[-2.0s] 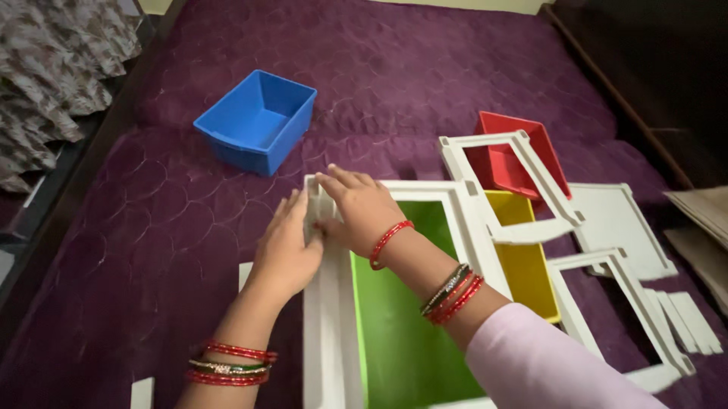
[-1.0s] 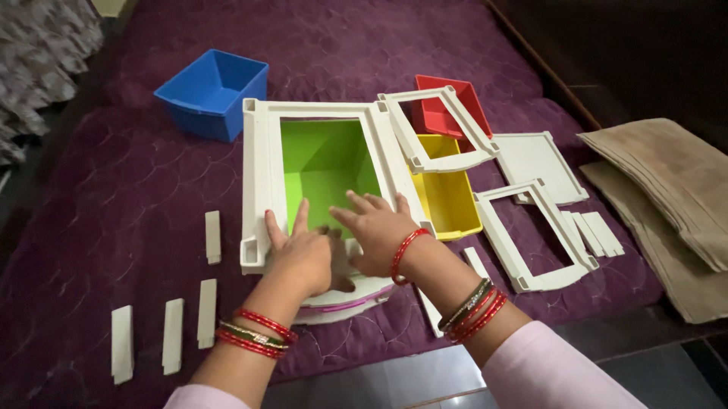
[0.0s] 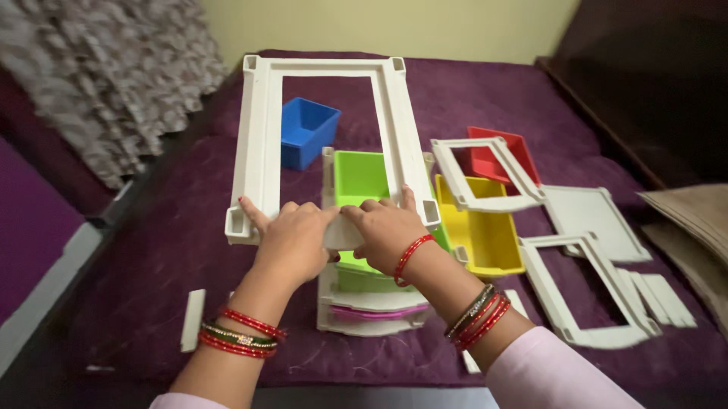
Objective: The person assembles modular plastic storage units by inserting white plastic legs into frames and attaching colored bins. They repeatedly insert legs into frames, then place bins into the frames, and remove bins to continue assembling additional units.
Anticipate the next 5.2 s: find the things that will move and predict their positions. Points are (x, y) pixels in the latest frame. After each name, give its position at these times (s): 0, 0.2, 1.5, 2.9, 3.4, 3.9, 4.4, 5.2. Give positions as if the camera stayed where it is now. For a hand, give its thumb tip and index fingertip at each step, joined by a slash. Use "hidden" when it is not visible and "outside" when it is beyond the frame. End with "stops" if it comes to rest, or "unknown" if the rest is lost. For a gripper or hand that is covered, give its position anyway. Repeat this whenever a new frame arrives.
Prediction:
white plastic frame: (330, 148) (288, 143) (201, 181) (252, 214) (250, 215) (230, 230) stops
left hand: (325, 254)/(335, 215) (280, 246)/(295, 208) (179, 237)/(192, 213) (233, 255)/(246, 248) (230, 257)/(244, 244) (228, 228)/(233, 202) (227, 218)/(245, 180) (315, 263)/(322, 219)
right hand: (360, 258)/(345, 209) (326, 255)/(307, 207) (204, 241)/(200, 211) (262, 255)/(256, 246) (263, 253)/(255, 238) (242, 223)/(240, 200) (241, 216)/(247, 183) (341, 269)/(337, 226)

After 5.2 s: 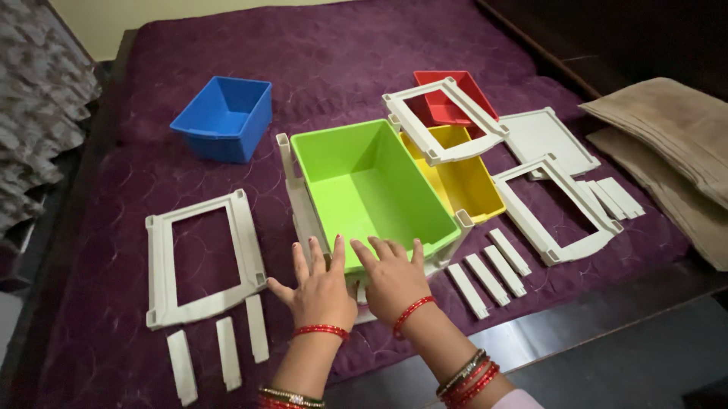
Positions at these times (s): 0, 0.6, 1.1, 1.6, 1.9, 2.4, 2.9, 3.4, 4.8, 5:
green plastic bin: (370, 195) (387, 214) (399, 258) (469, 361) outside outside outside outside outside outside
left hand: (347, 291)/(339, 237) (375, 328)/(349, 254) (385, 371)/(393, 368) outside outside outside outside outside outside outside
right hand: (375, 288)/(357, 241) (405, 297)/(393, 292) (424, 365)/(414, 360) outside outside outside outside outside outside outside

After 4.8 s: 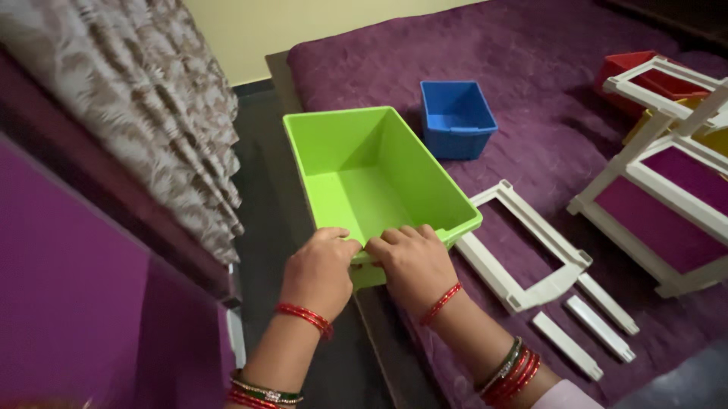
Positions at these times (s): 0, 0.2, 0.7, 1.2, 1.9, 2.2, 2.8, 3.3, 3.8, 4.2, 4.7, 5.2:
green plastic bin: (375, 184) (382, 165) (390, 150) (410, 137) (395, 147) (383, 130) (369, 122) (372, 133) stops
left hand: (339, 260)/(356, 251) (348, 226)/(362, 220) (351, 188)/(363, 184) (356, 160)/(361, 165) (348, 175)/(354, 174) (358, 170)/(361, 169) (382, 165)/(386, 166) (379, 167)/(388, 156) (383, 145)/(384, 130) (372, 143)/(377, 118) (412, 219)/(422, 177) outside/(670, 363)
right hand: (386, 261)/(374, 255) (385, 236)/(375, 223) (385, 196)/(384, 189) (368, 177)/(374, 172) (365, 184)/(366, 182) (374, 172)/(376, 171) (402, 158)/(399, 151) (397, 163)/(396, 145) (382, 139)/(387, 115) (380, 146)/(382, 114) (421, 243)/(427, 194) outside

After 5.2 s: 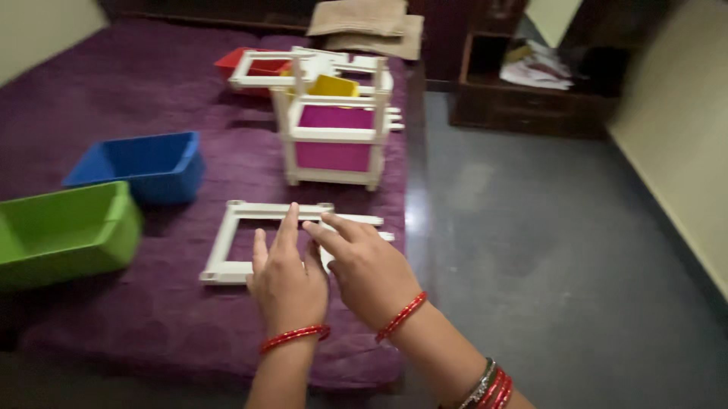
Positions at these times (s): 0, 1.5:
left hand: (319, 244)/(295, 205) (424, 110)/(404, 83)
right hand: (335, 266)/(310, 226) (436, 103)/(427, 72)

